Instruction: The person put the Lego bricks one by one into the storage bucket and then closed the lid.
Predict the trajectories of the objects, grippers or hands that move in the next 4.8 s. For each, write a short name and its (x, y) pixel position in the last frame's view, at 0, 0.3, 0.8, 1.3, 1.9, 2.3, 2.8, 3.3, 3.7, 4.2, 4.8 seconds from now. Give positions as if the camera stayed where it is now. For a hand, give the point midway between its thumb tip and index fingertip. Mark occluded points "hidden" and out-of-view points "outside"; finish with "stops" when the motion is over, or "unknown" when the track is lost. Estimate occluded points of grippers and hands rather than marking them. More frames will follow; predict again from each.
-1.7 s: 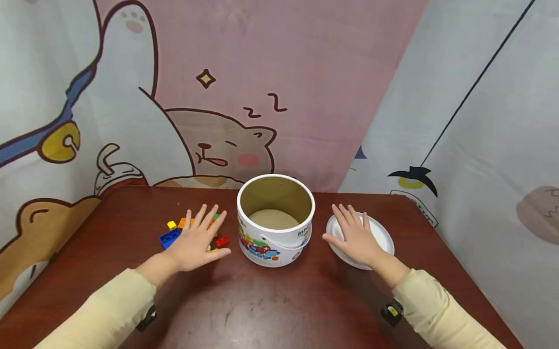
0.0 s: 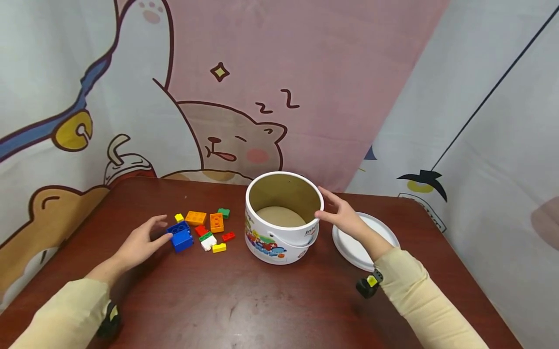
blue Lego brick: (178, 229) (178, 229) (179, 228) (177, 228) (174, 223) (182, 213) (198, 202) (221, 190) (251, 185) (273, 187) (283, 222)
left hand: (175, 226) (173, 229) (181, 232) (178, 232) (176, 224) (184, 213) (198, 202) (222, 188) (251, 184) (276, 185) (271, 188)

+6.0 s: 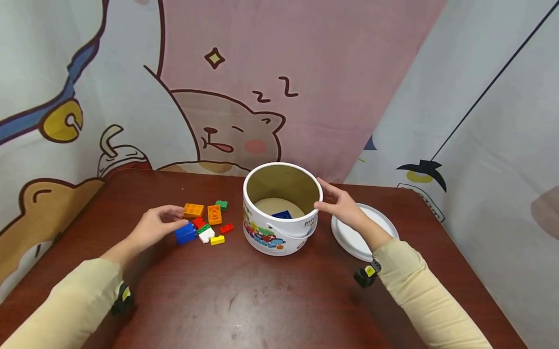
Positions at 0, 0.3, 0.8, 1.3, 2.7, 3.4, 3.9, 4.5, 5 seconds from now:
blue Lego brick: (185, 234) (186, 233) (186, 231) (183, 211) (260, 179) (294, 215) stops
left hand: (192, 217) (191, 227) (192, 232) (191, 210) (265, 178) (290, 188) (248, 176) (195, 194) (185, 208)

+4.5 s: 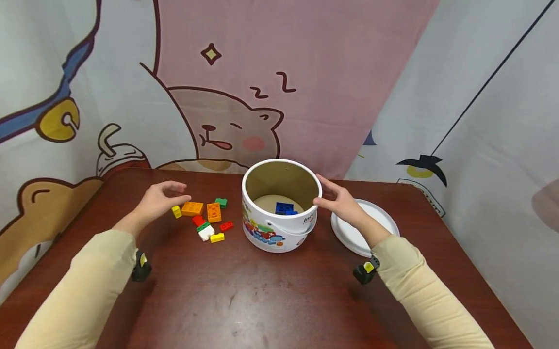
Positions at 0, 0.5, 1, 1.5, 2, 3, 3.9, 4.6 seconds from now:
small yellow Lego brick: (176, 211) (177, 210) (175, 209) (178, 199) (186, 189) (245, 167) hidden hidden
left hand: (194, 192) (184, 206) (181, 210) (183, 198) (192, 187) (252, 165) (272, 167) (217, 178)

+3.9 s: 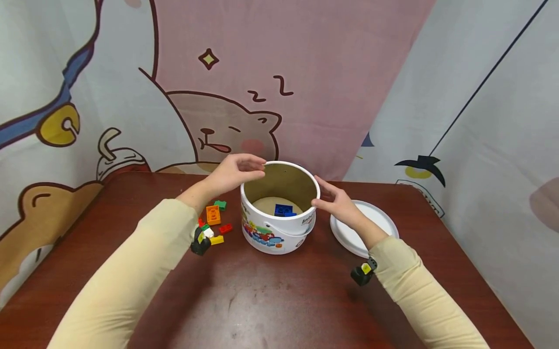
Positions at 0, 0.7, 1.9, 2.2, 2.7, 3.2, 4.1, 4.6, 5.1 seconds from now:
orange Lego brick: (192, 211) (192, 211) (190, 211) (188, 206) (193, 196) (204, 182) (248, 173) (274, 179) hidden
left hand: (270, 169) (216, 181) (197, 211) (195, 206) (200, 194) (212, 180) (256, 171) (282, 176) (286, 174)

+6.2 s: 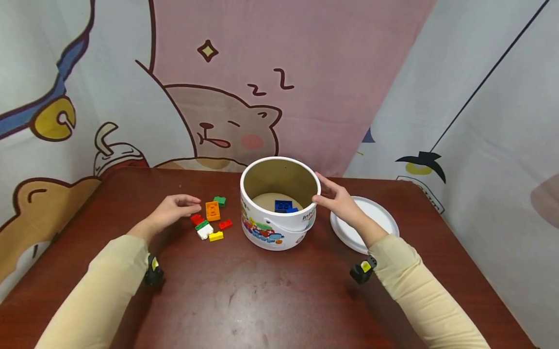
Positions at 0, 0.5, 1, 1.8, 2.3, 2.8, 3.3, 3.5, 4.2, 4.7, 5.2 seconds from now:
red Lego brick: (197, 219) (197, 219) (196, 223) (190, 215) (192, 199) (213, 182) (235, 173) (246, 171) (271, 178) (269, 190) (268, 202)
left hand: (206, 206) (208, 216) (206, 224) (201, 216) (202, 200) (223, 182) (246, 174) (256, 172) (281, 177) (276, 171) (234, 173)

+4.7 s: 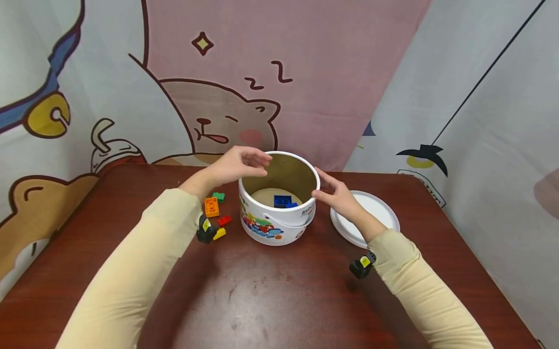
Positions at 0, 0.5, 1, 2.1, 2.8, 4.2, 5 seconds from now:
red Lego brick: (268, 186) (266, 198) stops
orange Lego brick: (211, 207) (211, 207) (211, 207) (201, 212) (199, 206) (216, 172) (254, 165)
left hand: (274, 167) (231, 170) (217, 196) (205, 213) (203, 207) (222, 171) (261, 163)

